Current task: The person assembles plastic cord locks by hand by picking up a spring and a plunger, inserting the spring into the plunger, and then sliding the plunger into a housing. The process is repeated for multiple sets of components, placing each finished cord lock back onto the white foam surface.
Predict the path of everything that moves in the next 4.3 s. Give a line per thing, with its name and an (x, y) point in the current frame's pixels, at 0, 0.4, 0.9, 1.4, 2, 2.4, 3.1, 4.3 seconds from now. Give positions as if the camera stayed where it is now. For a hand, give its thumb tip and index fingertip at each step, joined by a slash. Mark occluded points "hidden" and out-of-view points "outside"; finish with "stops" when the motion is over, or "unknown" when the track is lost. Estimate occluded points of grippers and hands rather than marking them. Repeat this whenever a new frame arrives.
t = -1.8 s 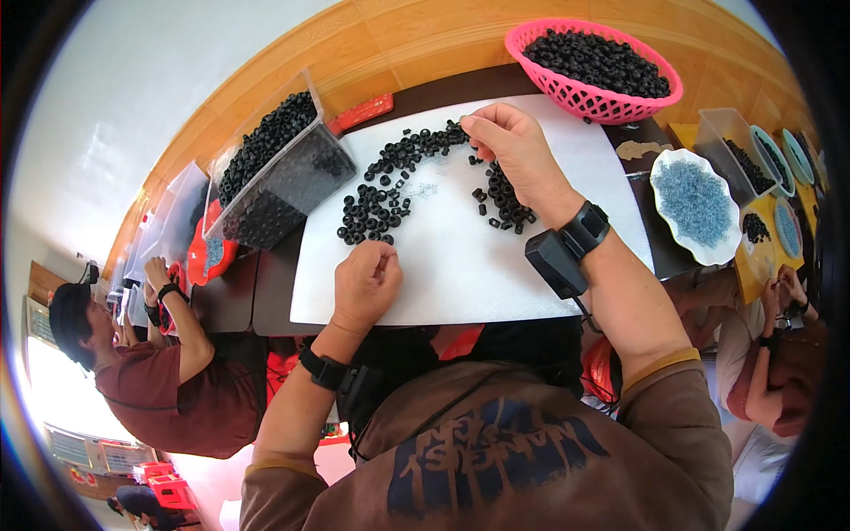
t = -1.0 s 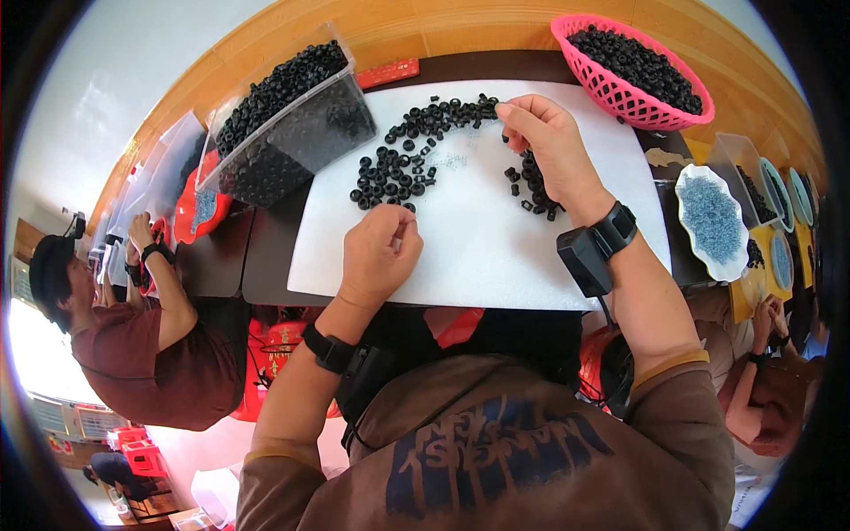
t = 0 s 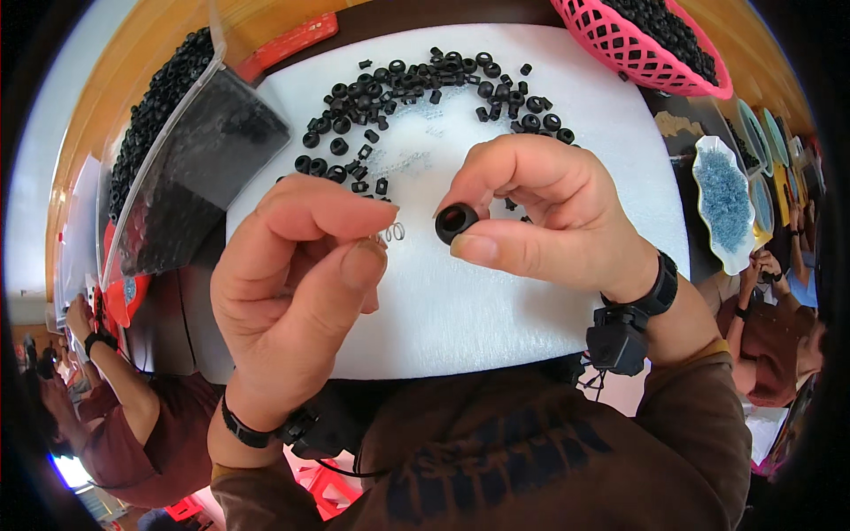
round black cord lock housing: (456, 222) (446, 233) (442, 225) (442, 230) (437, 290) (451, 322) (470, 198) (472, 203)
small metal coil spring: (390, 234) (432, 223) (437, 222) (440, 238) (428, 291) (442, 253) (462, 198) (465, 201)
black plastic plunger: hidden hidden hidden hidden hidden hidden (452, 145) (451, 183)
left hand: (372, 255)/(373, 214) (409, 221)/(415, 205) (418, 251)/(427, 197) (423, 256)/(435, 189) (361, 190)/(388, 160) (466, 107)/(466, 100) (443, 140)/(440, 120) (441, 185)/(438, 168)
right hand: (470, 254)/(457, 217) (458, 263)/(458, 227) (455, 263)/(451, 220) (464, 274)/(445, 224) (447, 307)/(452, 291) (463, 330)/(467, 302) (482, 225)/(470, 210) (475, 225)/(470, 209)

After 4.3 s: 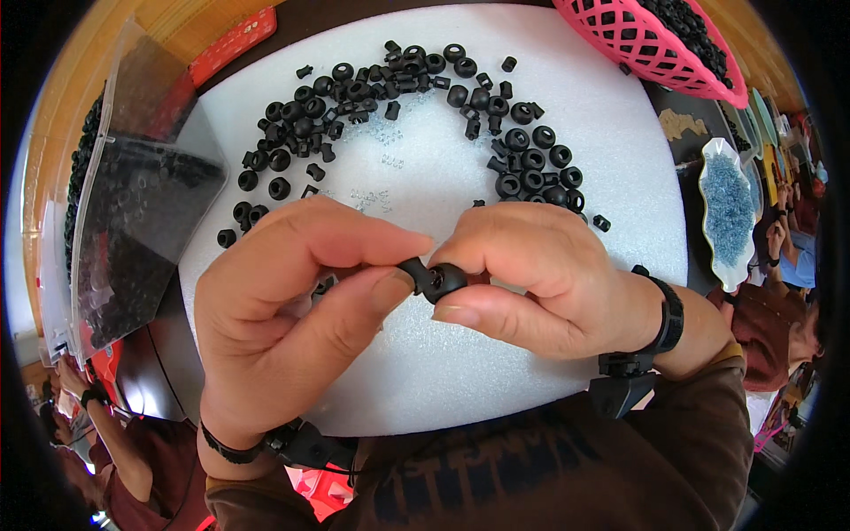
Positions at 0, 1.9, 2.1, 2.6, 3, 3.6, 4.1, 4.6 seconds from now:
round black cord lock housing: (445, 283) (447, 264) (444, 268) (446, 297) (443, 290) (442, 312) (447, 294) (449, 324)
black plastic plunger: (414, 275) (429, 263) hidden hidden hidden hidden hidden (436, 305)
left hand: (400, 286)/(395, 246) (406, 295)/(430, 229) (400, 286)/(424, 226) (407, 286)/(429, 250) (426, 291)/(436, 257) (446, 318)/(375, 318) (423, 299)/(384, 326) (442, 319)/(374, 341)
right hand: (449, 316)/(443, 287) (454, 298)/(446, 268) (457, 285)/(449, 294) (465, 298)/(424, 294) (472, 289)/(437, 305) (461, 330)/(431, 325) (462, 318)/(441, 319) (462, 289)/(422, 336)

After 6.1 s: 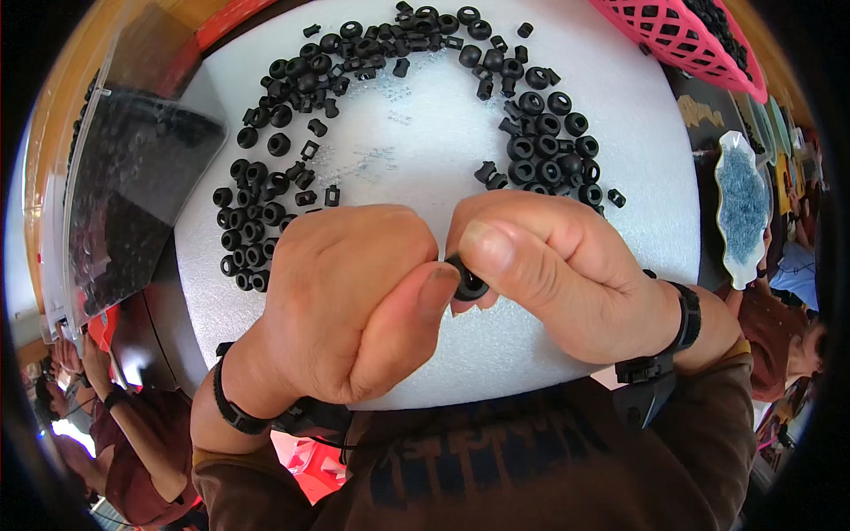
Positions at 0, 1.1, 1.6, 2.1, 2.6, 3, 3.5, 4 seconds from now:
round black cord lock housing: (469, 279) (442, 271) (452, 280) (450, 268) (448, 277) (450, 267) (452, 269) (470, 272)
black plastic plunger: (452, 263) (426, 253) (426, 251) (425, 249) (434, 269) (434, 266) (434, 262) hidden
left hand: (434, 273)/(411, 285) (436, 277)/(392, 253) (437, 271)/(391, 259) (424, 268)/(375, 269) (448, 287)/(399, 279) (425, 275)/(411, 261) (430, 278)/(404, 259) (447, 258)/(421, 279)
right hand: (494, 237)/(476, 301) (471, 249)/(443, 285) (476, 262)/(453, 291) (482, 248)/(448, 275) (477, 259)/(453, 291) (475, 239)/(450, 284) (473, 234)/(453, 291) (492, 232)/(459, 281)

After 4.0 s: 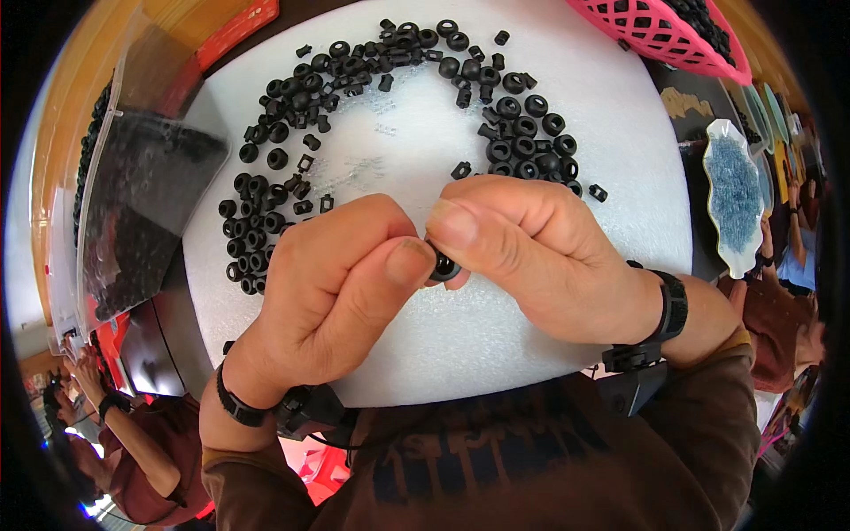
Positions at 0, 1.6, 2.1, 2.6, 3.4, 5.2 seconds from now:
left hand: (420, 251)/(403, 274) (177, 458)/(47, 334) (206, 365)/(122, 269) (207, 319)/(142, 237) (218, 327)/(173, 266) (269, 315)/(271, 261)
right hand: (456, 224)/(435, 273) (657, 491)/(539, 410) (574, 276)/(523, 298) (636, 311)/(591, 323) (703, 354)/(669, 364) (692, 450)/(671, 458)

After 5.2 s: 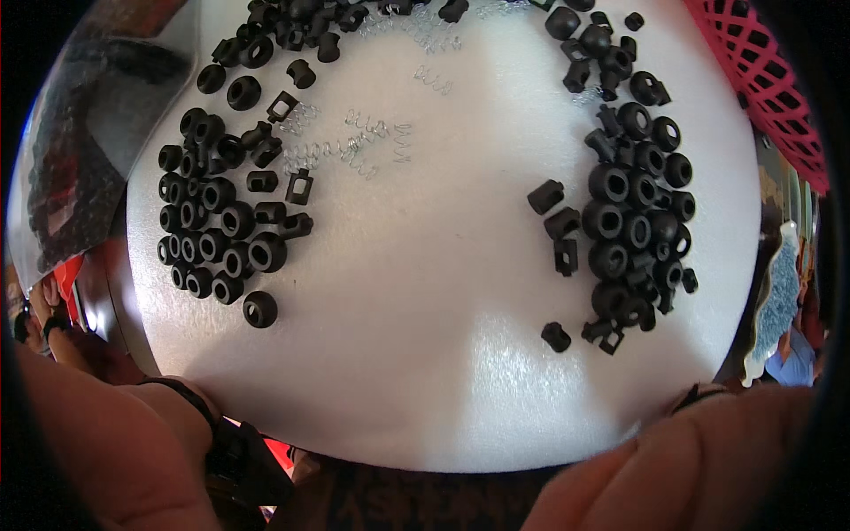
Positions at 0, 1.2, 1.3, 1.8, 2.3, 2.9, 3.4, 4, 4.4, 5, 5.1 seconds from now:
round black cord lock housing: (606, 258) (606, 258) (606, 258) (570, 262) (445, 275) (474, 205) (728, 37) (726, 41) (701, 48) (661, 61) (659, 56)
left hand: (158, 361)/(153, 291) (412, 157)/(435, 135) (445, 96)/(466, 81) (512, 262)/(564, 231) (362, 292)/(428, 172) (382, 242)/(474, 64) (467, 257)/(526, 228) (413, 197)/(446, 161) (324, 110)/(345, 87) (316, 128)/(321, 111) (339, 100)/(345, 83)

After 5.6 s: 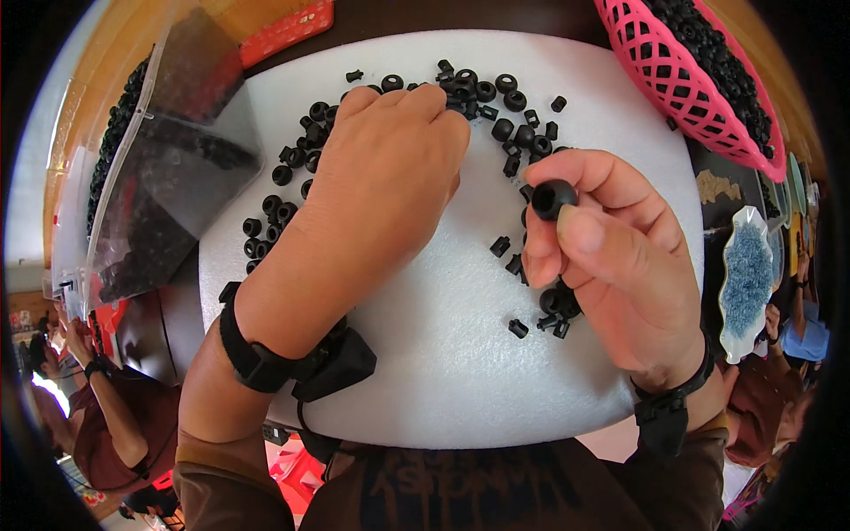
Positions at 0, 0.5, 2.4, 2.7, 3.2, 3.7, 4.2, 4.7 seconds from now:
round black cord lock housing: (554, 199) (523, 251) (627, 213) (613, 216) (602, 221) (602, 244) (576, 256) (518, 270)
small metal coil spring: hidden (481, 250) (621, 204) (607, 209) (596, 213) (593, 240) (571, 250) (512, 263)
black plastic plunger: hidden hidden hidden hidden hidden hidden (417, 227) (428, 240)
left hand: (434, 162)/(445, 149) (424, 253)/(436, 238) (493, 478)/(501, 475) outside outside outside (416, 247)/(434, 208) (424, 252)/(419, 198)
right hand: (582, 206)/(528, 173) (546, 256)/(501, 223) (671, 202)/(589, 209) (645, 205)/(569, 194) (636, 215)/(569, 202) (646, 230)/(576, 212) (620, 254)/(557, 231) (546, 281)/(503, 244)

